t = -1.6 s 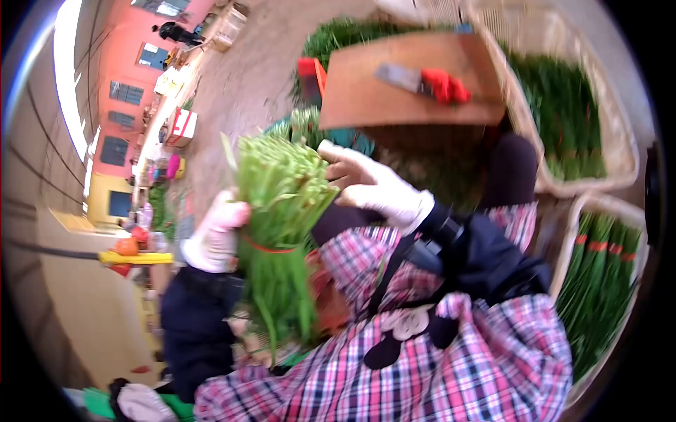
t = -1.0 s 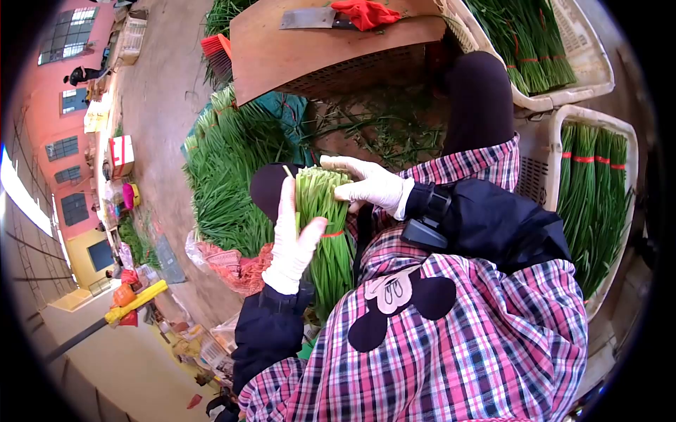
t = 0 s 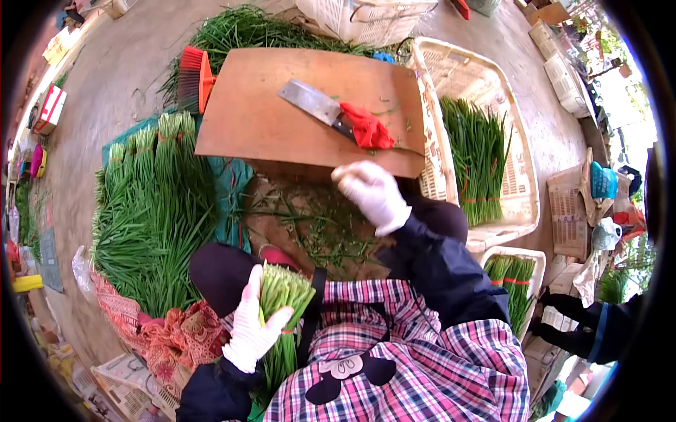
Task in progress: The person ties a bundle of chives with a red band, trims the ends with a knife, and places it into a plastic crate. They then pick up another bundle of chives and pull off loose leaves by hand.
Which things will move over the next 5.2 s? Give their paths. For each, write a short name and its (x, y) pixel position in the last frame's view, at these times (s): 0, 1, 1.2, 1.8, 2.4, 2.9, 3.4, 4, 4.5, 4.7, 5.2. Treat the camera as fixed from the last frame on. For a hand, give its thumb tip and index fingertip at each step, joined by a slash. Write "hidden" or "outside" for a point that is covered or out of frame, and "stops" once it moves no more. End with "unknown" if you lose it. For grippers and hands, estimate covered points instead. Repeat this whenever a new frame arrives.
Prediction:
bundle of green chives with red band: (281, 325) (288, 347) (296, 336) (296, 344) (301, 338) (299, 341) (298, 343) (298, 344) (299, 343) (303, 325) (298, 336)
red cloth: (367, 128) (273, 293) (353, 244) (326, 294) (353, 286) (353, 312) (347, 283) (357, 285) (316, 296) (321, 297) (331, 310)
left hand: (288, 313)/(255, 269) (295, 314)/(274, 275) (304, 318)/(284, 277) (306, 322)/(285, 278) (303, 323)/(283, 283) (300, 323)/(275, 282) (298, 319)/(274, 282) (299, 322)/(273, 283) (302, 322)/(279, 283) (315, 318)/(299, 274) (310, 301)/(297, 266)
right hand: (343, 184)/(339, 178) (324, 301)/(313, 297) (363, 259)/(351, 254) (337, 320)/(332, 317) (364, 280)/(358, 275) (366, 305)/(357, 303) (358, 281)/(356, 274) (361, 291)/(364, 277) (318, 313)/(319, 295) (321, 310)/(322, 296) (329, 301)/(325, 291)

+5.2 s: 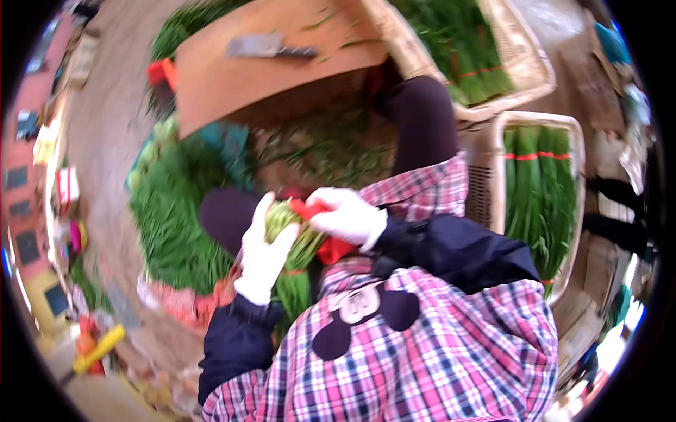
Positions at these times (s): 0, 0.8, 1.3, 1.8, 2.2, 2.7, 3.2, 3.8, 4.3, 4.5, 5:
bundle of green chives with red band: (295, 269) (304, 272) (299, 271) (279, 294) (291, 283) (289, 299) (292, 284) (289, 278) (295, 283) stops
red cloth: (323, 232) (353, 181) (384, 146) (350, 183) (362, 190) (296, 264) (302, 194) (320, 215) (314, 157) (328, 182) (338, 166)
left hand: (295, 227)/(273, 195) (294, 235)/(274, 204) (293, 238)/(272, 207) (263, 257)/(273, 221) (278, 240)/(295, 209) (280, 229)/(302, 210) (304, 264)/(271, 221) (270, 247)/(289, 240) (275, 252)/(293, 242) (285, 250)/(298, 240) (278, 248)/(299, 241)
right hand: (314, 222)/(310, 213) (358, 206)/(356, 201) (362, 188)/(359, 185) (358, 183)/(337, 184) (376, 187)/(363, 185) (308, 256)/(292, 244) (296, 196)/(291, 195) (324, 218)/(321, 215) (336, 177)/(330, 176) (320, 232)/(313, 228) (330, 223)/(327, 221)

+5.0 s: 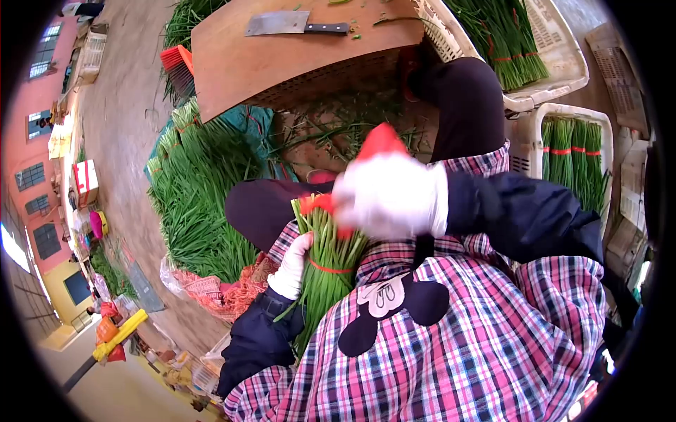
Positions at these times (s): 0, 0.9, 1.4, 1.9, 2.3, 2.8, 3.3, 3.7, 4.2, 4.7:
red cloth: (375, 153) (338, 200) (326, 219) (341, 173) (350, 154) (357, 165) (383, 152) (372, 203) (376, 205) (344, 196)
left hand: (307, 236)/(329, 228) (324, 232)/(337, 221) (327, 236)/(335, 221) (321, 241)/(330, 228) (324, 241)/(334, 228) (297, 245)/(317, 234) (291, 238)/(315, 230) (292, 235)/(311, 217) (330, 232)/(301, 188) (338, 237)/(305, 192)
right hand: (366, 213)/(362, 211) (361, 230)/(349, 227) (356, 228)/(339, 229) (376, 167)/(368, 168) (377, 149)/(373, 147) (336, 131)/(336, 134) (383, 148)/(381, 143) (352, 210)/(345, 200) (350, 184)/(348, 188) (368, 217)/(356, 213)

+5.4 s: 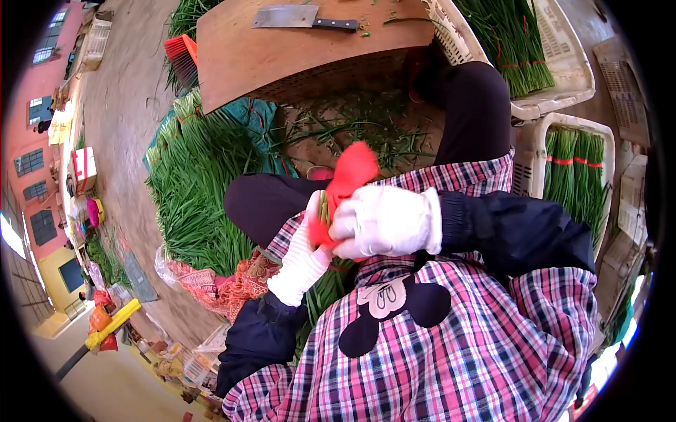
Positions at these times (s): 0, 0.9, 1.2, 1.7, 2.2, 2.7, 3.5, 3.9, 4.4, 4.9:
bundle of green chives with red band: (331, 283) (309, 261) (310, 259) (306, 260) (329, 254) (324, 260) (327, 261) (332, 261) (152, 371) (223, 248)
red cloth: (346, 185) (366, 212) (349, 240) (371, 199) (354, 135) (352, 150) (330, 1) stops
left hand: (341, 240)/(320, 193) (289, 228)/(294, 199) (317, 251)/(264, 208) (305, 234)/(274, 197) (324, 248)/(289, 211) (350, 272)/(323, 231) (338, 283)/(292, 247) (336, 282)/(308, 251) (232, 392)/(145, 374) (190, 332)/(237, 280)
right hand: (360, 240)/(346, 241) (360, 229)/(341, 191) (316, 228)/(308, 198) (346, 164)/(340, 145) (362, 132)/(348, 127) (360, 141)/(340, 144) (335, 46)/(303, 11) (373, 240)/(350, 203) unknown

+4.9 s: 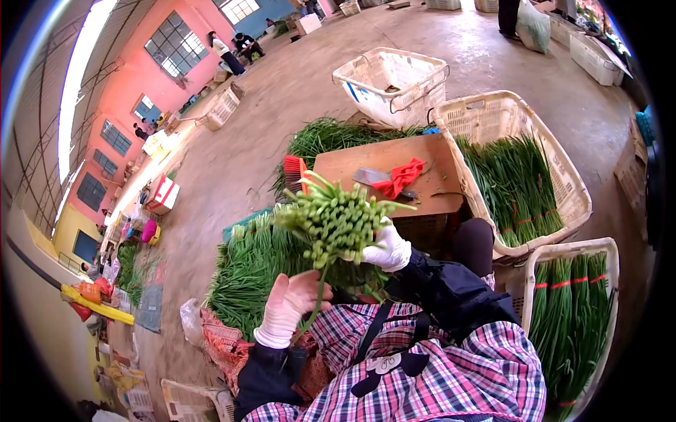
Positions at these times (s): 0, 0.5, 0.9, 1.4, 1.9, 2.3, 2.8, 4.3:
bundle of green chives with red band: (338, 234) (308, 209) (335, 206) (351, 231) (354, 225) (353, 227) (351, 230) (356, 227)
left hand: (281, 277)/(316, 272) (291, 222)/(312, 210) (344, 231)/(343, 221) (345, 243)/(351, 238) (350, 239)/(352, 232) (352, 241)/(354, 233) (353, 243)/(353, 236) (356, 246)/(355, 238)
right hand: (347, 258)/(340, 210) (356, 219)/(328, 203) (351, 238)/(368, 204) (368, 241)/(376, 223) (366, 214)/(360, 204) (367, 222)/(365, 213) (368, 231)/(368, 227) (351, 243)/(353, 239)

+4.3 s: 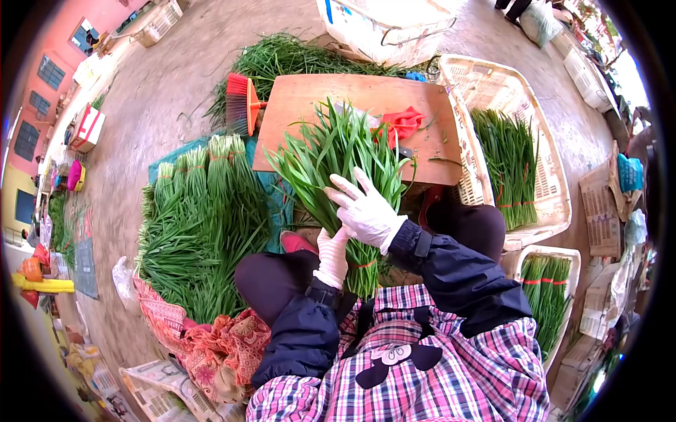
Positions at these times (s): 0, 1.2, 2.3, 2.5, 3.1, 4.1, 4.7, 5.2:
bundle of green chives with red band: (349, 195) (351, 203) (351, 200) (351, 199) (350, 199) (349, 199) (329, 202) (340, 208)
left hand: (350, 225)/(344, 210) (361, 226)/(356, 215) (362, 226)/(356, 215) (362, 226)/(356, 215) (362, 225)/(356, 215) (355, 224)/(349, 212) (341, 230)/(334, 222) (344, 251)/(340, 234)
right hand: (347, 224)/(350, 218) (336, 156)/(338, 153) (358, 173)/(356, 163) (356, 172)/(350, 161) (355, 169)/(352, 161) (360, 113)/(356, 112) (352, 223)/(377, 183) (372, 214)/(385, 188)

